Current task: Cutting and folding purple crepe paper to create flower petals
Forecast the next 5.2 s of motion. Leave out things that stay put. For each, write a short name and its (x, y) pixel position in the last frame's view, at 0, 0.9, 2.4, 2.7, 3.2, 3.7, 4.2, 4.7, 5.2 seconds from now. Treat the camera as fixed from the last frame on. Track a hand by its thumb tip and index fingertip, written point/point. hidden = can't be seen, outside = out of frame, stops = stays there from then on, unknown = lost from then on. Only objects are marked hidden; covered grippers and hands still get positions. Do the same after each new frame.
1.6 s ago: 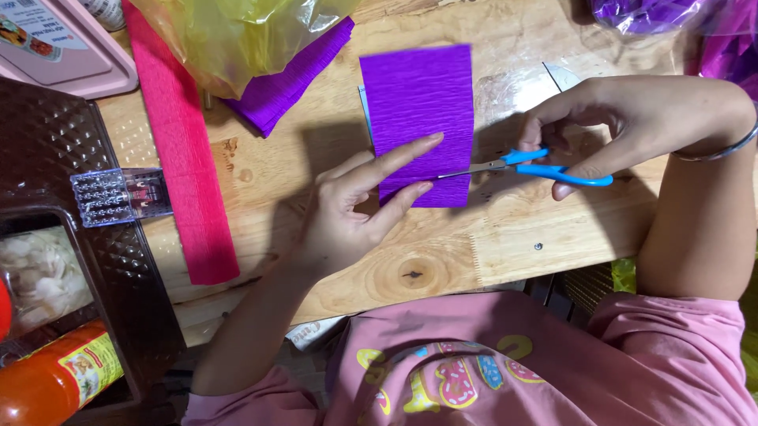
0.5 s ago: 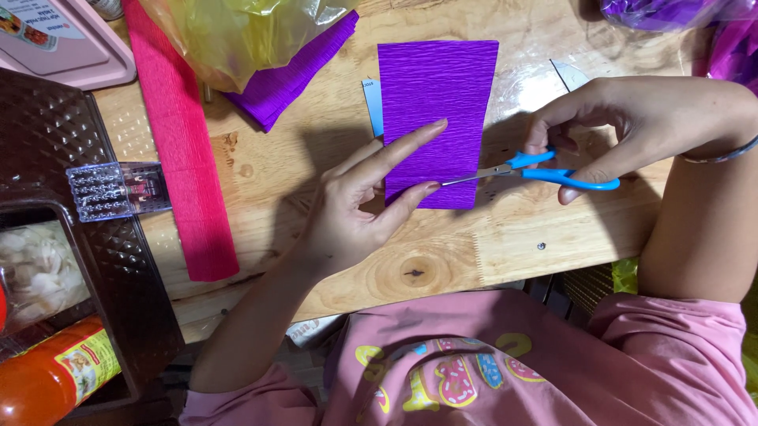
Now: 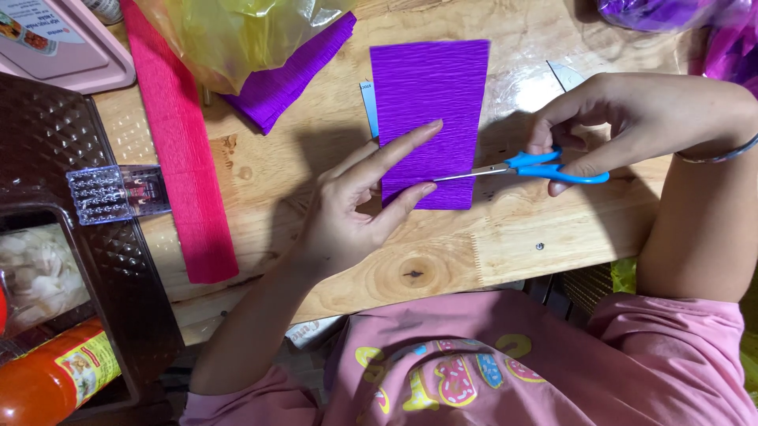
blue-handled scissors: (514, 167) (495, 179) (502, 143) (478, 109) (459, 123) stops
purple crepe paper sheet: (429, 121) (444, 132) (406, 115) (387, 94) (555, 89) (408, 113) (411, 28) (352, 54) (361, 58)
narrow purple crepe paper strip: hidden hidden (410, 164) (403, 158) (414, 160) (389, 138) (386, 51) (359, 85) (335, 66)
left hand: (429, 190)/(429, 129) (438, 200)/(439, 137) (398, 166)/(391, 117) (395, 160)/(383, 95) (408, 168)/(388, 109) (390, 141)/(370, 104) (289, 88)/(271, 64) (267, 94)/(261, 39) (298, 91)/(291, 70)
right hand: (565, 180)/(533, 166) (533, 202)/(524, 190) (537, 154)/(530, 147) (510, 133)/(518, 104) (543, 92)/(540, 79) (432, 136)/(413, 127) (454, 39)/(449, 52) (395, 88)/(384, 91) (413, 88)/(390, 83)

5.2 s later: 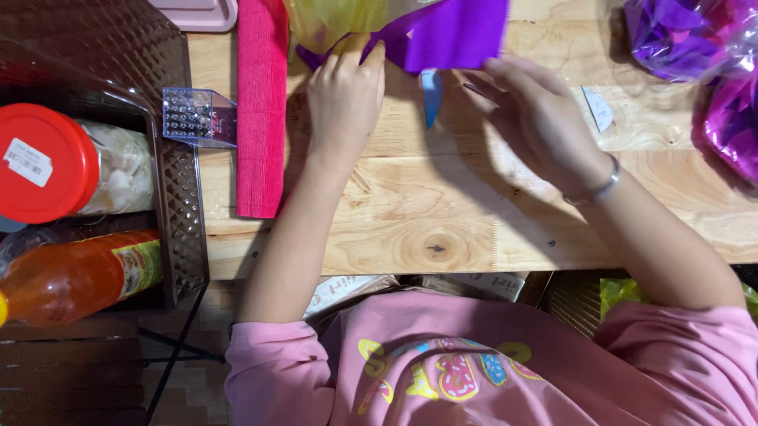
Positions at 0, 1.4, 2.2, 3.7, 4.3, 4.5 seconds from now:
purple crepe paper sheet: (456, 33) (482, 115) (480, 114) (471, 134) (482, 146) (481, 150)
left hand: (378, 61)/(378, 42) (459, 98)/(482, 89) (472, 116)/(484, 89) (473, 127)/(473, 100) (477, 134)/(475, 105) (479, 141)/(479, 123)
right hand: (492, 66)/(474, 59) (519, 101)/(513, 98) (499, 125)/(505, 110) (486, 147)/(494, 113) (489, 134)/(493, 130) (489, 142)/(491, 137)

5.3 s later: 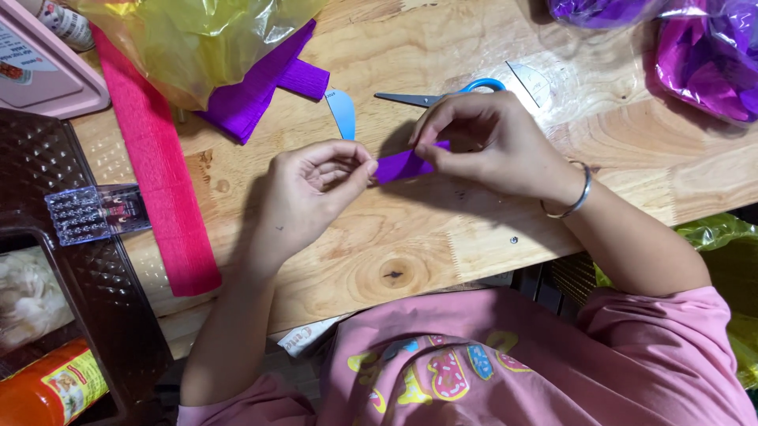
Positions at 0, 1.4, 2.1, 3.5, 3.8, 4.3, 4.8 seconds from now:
purple crepe paper sheet: (407, 163) (269, 110) (360, 147) (385, 153) (383, 154) (383, 151) (385, 146)
light blue petal template: (342, 112) (340, 139) (375, 120) (379, 129) (379, 128) (384, 129) (386, 126)
left hand: (370, 169)/(373, 161) (241, 124)/(239, 120) (328, 152)/(331, 146) (352, 164)/(364, 119) (350, 166)/(362, 120) (340, 157)/(359, 133) (355, 165)/(355, 133)
right hand: (416, 155)/(419, 149) (320, 146)/(347, 118) (376, 121)/(390, 93) (382, 129)/(390, 98) (386, 129)/(390, 97) (391, 113)/(395, 95) (391, 110)/(392, 90)

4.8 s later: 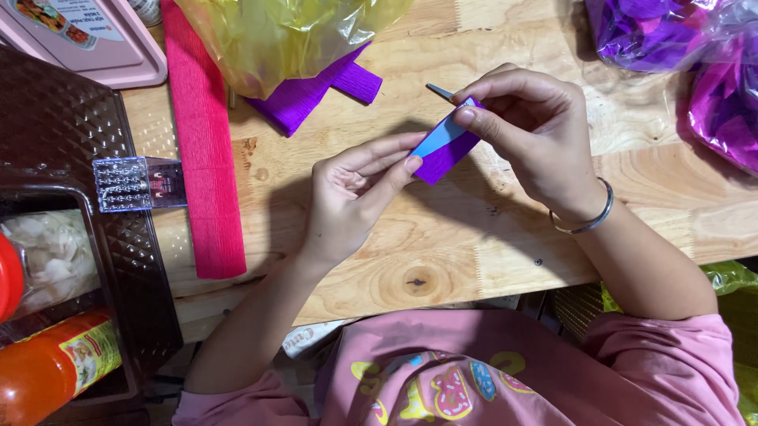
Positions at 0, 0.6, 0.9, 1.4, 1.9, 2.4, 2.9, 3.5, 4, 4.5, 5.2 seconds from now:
blue-handled scissors: (442, 92) (442, 92) (442, 92) (442, 92) (484, 118) (482, 98) (385, 182) (387, 178) stops
purple crepe paper sheet: (448, 151) (448, 151) (447, 149) (439, 196) (423, 147) (336, 85) (308, 84) (331, 90) stops
light blue petal template: (442, 134) (442, 133) (441, 133) (423, 190) (407, 152) (317, 105) (289, 107) (311, 111) stops
left hand: (416, 165)/(421, 135) (414, 164)/(421, 135) (417, 166)/(421, 137) (424, 187)/(424, 172) (403, 158)/(392, 151) (308, 118)/(292, 125) (284, 126)/(272, 130) (306, 131)/(291, 134) stops
right hand: (459, 118)/(462, 99) (460, 115)/(462, 99) (457, 119)/(460, 103) (427, 172)/(420, 161) (494, 132)/(510, 114) (503, 135)/(507, 115) (391, 227)/(380, 196) (386, 218)/(375, 201) (384, 216)/(375, 200) (388, 212)/(379, 202) (388, 211)/(381, 203)

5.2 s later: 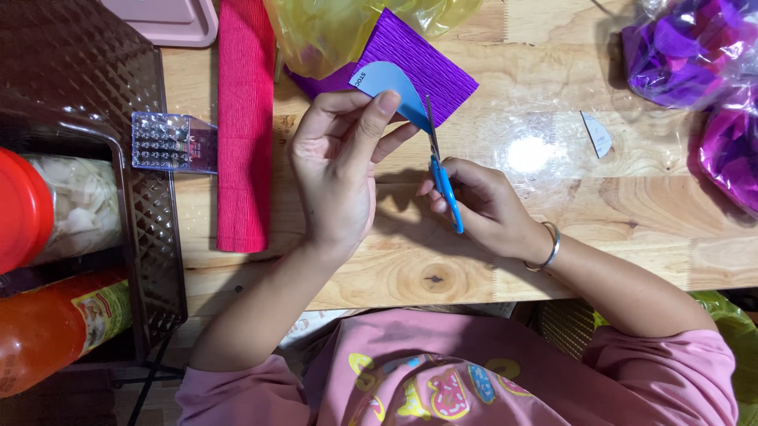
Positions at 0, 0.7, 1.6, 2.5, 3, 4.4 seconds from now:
blue-handled scissors: (437, 166) (440, 164) (449, 162) (463, 163) (460, 158) (488, 146)
purple crepe paper sheet: (417, 71) (412, 69) (434, 83) (459, 104) (453, 98) (468, 112)
light blue petal template: (392, 90) (389, 89) (410, 102) (431, 118) (428, 117) (442, 133)
left hand: (386, 108)/(371, 111) (383, 106)/(367, 109) (402, 114)/(389, 119) (427, 128)/(429, 131) (425, 128)/(425, 126) (443, 141)/(443, 135)
right hand: (434, 201)/(424, 194) (441, 193)/(438, 195) (441, 195)/(442, 193) (453, 195)/(449, 185) (453, 190)/(451, 188) (495, 182)/(489, 178)

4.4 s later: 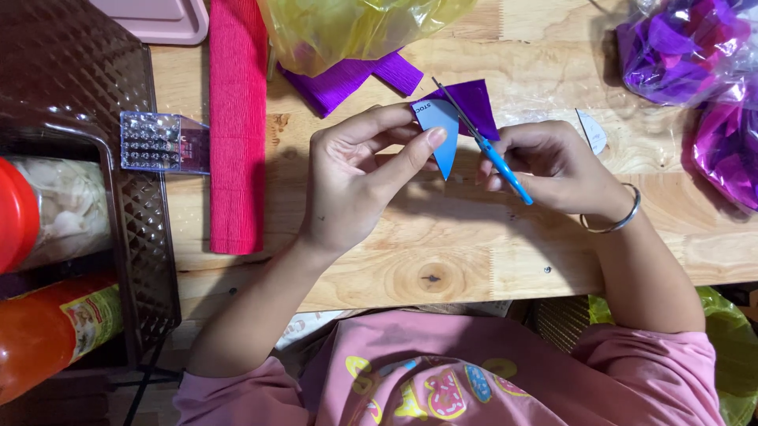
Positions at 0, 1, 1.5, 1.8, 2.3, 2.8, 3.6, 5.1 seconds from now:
blue-handled scissors: (484, 144) (509, 153) (503, 153) (504, 153) (513, 163) (516, 167) (513, 175) (501, 120)
purple crepe paper sheet: (465, 110) (474, 121) (478, 123) (480, 130) (476, 143) (476, 147) (472, 154) (450, 81)
light blue petal template: (439, 131) (455, 152) (459, 154) (459, 158) (457, 174) (455, 179) (457, 192) (435, 174)
left hand: (440, 140)/(440, 134) (451, 162)/(452, 139) (455, 162)/(456, 143) (454, 166)/(463, 144) (453, 179)/(453, 161) (453, 183)/(451, 165) (457, 194)/(456, 186) (435, 179)/(442, 156)
right hand: (492, 180)/(486, 176) (526, 179)/(517, 186) (519, 174)/(510, 186) (519, 178)/(517, 189) (542, 187)/(531, 195) (543, 187)/(531, 197) (536, 194)/(529, 206) (517, 150)/(515, 149)

